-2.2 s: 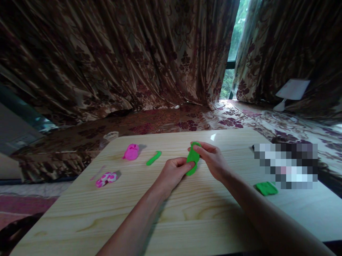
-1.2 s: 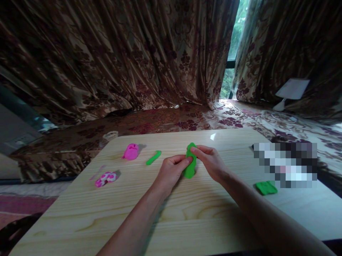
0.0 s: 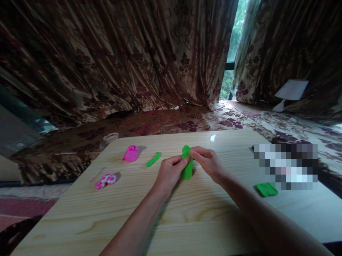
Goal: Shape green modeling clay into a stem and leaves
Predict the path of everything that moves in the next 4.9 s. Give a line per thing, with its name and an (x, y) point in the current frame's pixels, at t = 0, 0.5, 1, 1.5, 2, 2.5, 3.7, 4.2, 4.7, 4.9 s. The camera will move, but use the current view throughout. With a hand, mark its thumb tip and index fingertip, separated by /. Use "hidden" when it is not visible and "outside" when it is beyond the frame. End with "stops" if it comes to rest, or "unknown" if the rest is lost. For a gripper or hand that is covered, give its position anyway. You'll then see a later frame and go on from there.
wide flat green clay strip: (188, 162) (183, 158) (181, 162) (184, 159) (175, 151) (176, 151) (174, 184) (170, 184) (173, 180) (177, 168)
left hand: (190, 158)/(193, 158) (183, 152)/(185, 154) (183, 153)/(183, 154) (184, 154)/(185, 156) (180, 153)/(180, 153) (180, 154)/(179, 153) (166, 205)/(172, 190) (174, 209)/(177, 195) (170, 173)/(175, 164) (181, 162)/(183, 166)
right hand: (190, 151)/(185, 155) (185, 162)/(183, 166) (184, 163)/(184, 171) (185, 162)/(185, 170) (186, 161)/(188, 169) (186, 159)/(187, 168) (200, 181)/(186, 180) (186, 176)/(174, 176) (182, 178)/(182, 176) (184, 162)/(183, 158)

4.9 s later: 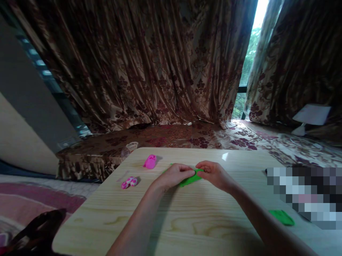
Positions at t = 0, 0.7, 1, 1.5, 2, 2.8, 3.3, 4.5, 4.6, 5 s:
wide flat green clay strip: (191, 178) (200, 178) (200, 179) (201, 179) (203, 181) (203, 182) (205, 179) (202, 174) (202, 174) (205, 171)
left hand: (195, 173)/(196, 178) (202, 175)/(202, 185) (203, 176)/(205, 179) (204, 177)/(206, 180) (204, 176)/(206, 184) (208, 181)/(210, 181) (207, 181)/(208, 190) (204, 176)/(206, 180) stops
right hand: (197, 174)/(196, 170) (205, 167)/(203, 172) (207, 165)/(206, 174) (206, 165)/(205, 173) (209, 162)/(209, 173) (205, 167)/(203, 173) (207, 164)/(206, 172) (205, 165)/(200, 171) (205, 165)/(202, 171) (206, 166)/(204, 169)

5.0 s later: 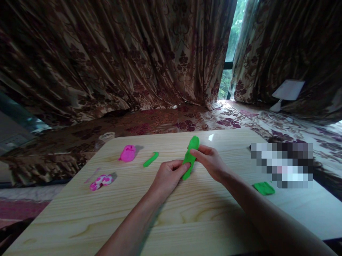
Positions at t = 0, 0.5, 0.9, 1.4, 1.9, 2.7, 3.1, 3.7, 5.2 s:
wide flat green clay strip: (190, 157) (193, 153) (194, 150) (197, 149) (196, 147) (192, 159) (191, 169) (191, 171) (188, 169)
left hand: (190, 164)/(193, 167) (190, 164)/(190, 172) (191, 168)/(189, 176) (191, 170)/(191, 179) (193, 172)/(193, 163) (196, 156)/(196, 164) (197, 158)/(197, 165) (197, 160)/(198, 164) (193, 155)/(195, 153)
right hand: (191, 152)/(189, 155) (192, 152)/(192, 149) (195, 149)/(194, 144) (197, 147)/(196, 143) (196, 148)/(195, 142) (196, 145)/(192, 152) (194, 146)/(190, 150) (194, 146)/(190, 153) (201, 143)/(185, 146)

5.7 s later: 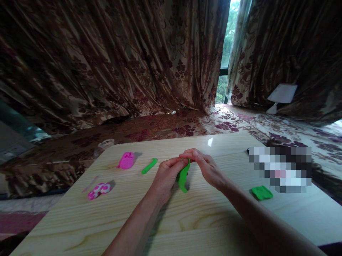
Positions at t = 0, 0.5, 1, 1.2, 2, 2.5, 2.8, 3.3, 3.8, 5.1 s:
wide flat green clay strip: (184, 175) (181, 165) (187, 167) (192, 181) (186, 176) (184, 175) (184, 174) (183, 172) (183, 172) (188, 172)
left hand: (188, 160)/(191, 161) (180, 155)/(181, 150) (186, 167)/(187, 163) (191, 174)/(193, 173) (192, 168)/(194, 174) (189, 160)/(191, 170) (188, 160)/(191, 166) (187, 158)/(191, 163) (186, 158)/(189, 163) (193, 166)/(194, 171)
right hand: (195, 151)/(180, 156) (192, 154)/(183, 150) (191, 162)/(188, 158) (191, 165)/(185, 157) (190, 157)/(189, 156) (195, 150)/(184, 151) (192, 152)/(181, 156) (193, 153)/(181, 153) (196, 152)/(182, 150) (193, 152)/(186, 155)

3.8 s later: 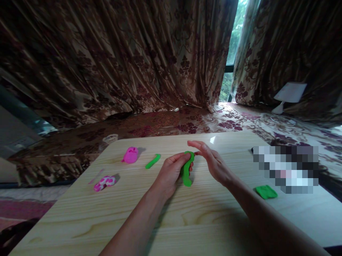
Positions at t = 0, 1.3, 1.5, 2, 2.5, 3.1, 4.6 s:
wide flat green clay strip: (187, 168) (192, 169) (192, 169) (191, 169) (188, 163) (191, 163) (183, 154)
left hand: (190, 155)/(193, 160) (198, 163)/(198, 168) (197, 163)/(197, 170) (198, 163)/(198, 166) (195, 161)/(196, 163) (195, 165)/(198, 157) (183, 151)/(184, 151)
right hand: (201, 149)/(186, 147) (197, 149)/(190, 152) (195, 151)/(190, 153) (196, 149)/(190, 149) (195, 151)/(189, 154) (195, 151)/(189, 154) (190, 158)/(184, 146)

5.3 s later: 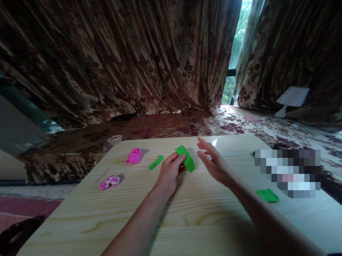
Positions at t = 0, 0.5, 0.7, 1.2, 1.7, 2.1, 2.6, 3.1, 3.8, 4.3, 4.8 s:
wide flat green clay strip: (186, 157) (184, 155) (180, 153) (169, 150) (173, 151) (180, 152) stops
smartphone: (281, 171) (276, 164) (276, 166) (217, 168) (220, 182) stops
left hand: (186, 155)/(187, 153) (185, 154)/(184, 152) (181, 153)/(179, 150) (170, 149)/(169, 147) (175, 149)/(174, 147) (181, 152)/(180, 149) stops
right hand: (201, 151)/(199, 137) (276, 174)/(288, 157) (273, 172)/(283, 154) (220, 179)/(229, 152) (235, 196)/(236, 173) (251, 229)/(247, 229) (246, 217)/(243, 217) (230, 205)/(231, 197) (230, 202)/(233, 198) (245, 215)/(249, 213) (247, 221)/(251, 218)

